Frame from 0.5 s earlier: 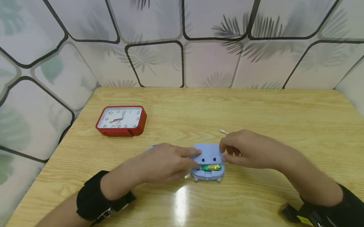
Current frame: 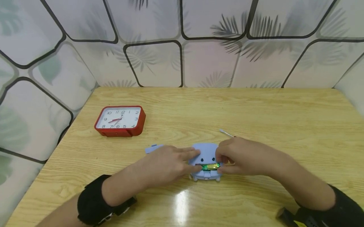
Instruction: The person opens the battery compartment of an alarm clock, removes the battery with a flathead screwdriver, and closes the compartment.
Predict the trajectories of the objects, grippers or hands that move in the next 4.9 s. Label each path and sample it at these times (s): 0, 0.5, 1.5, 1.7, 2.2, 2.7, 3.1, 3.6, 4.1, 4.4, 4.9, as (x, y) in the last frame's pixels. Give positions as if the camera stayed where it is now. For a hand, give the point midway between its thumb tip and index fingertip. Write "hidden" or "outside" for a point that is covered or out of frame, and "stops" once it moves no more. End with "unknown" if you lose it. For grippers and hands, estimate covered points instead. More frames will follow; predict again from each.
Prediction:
green and gold battery: (211, 167) (210, 167) (210, 168) (210, 168) (210, 167) (211, 166) (208, 163) (197, 168) (182, 158) (173, 147) (167, 137)
left hand: (195, 171) (193, 170) (191, 169) (192, 170) (193, 168) (192, 169) (194, 170) (202, 171) (190, 161) (182, 151) (173, 139)

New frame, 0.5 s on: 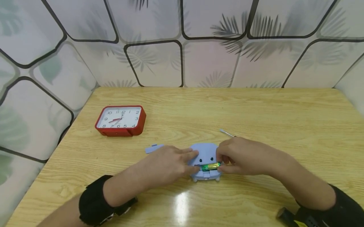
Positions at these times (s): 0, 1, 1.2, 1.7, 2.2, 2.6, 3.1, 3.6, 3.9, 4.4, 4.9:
green and gold battery: (211, 166) (211, 167) (211, 167) (211, 167) (211, 165) (209, 162) (198, 168) (183, 157) (174, 147) (167, 136) (165, 132)
left hand: (193, 170) (191, 168) (192, 169) (193, 168) (192, 168) (195, 169) (203, 170) (191, 160) (182, 150) (173, 139) (171, 134)

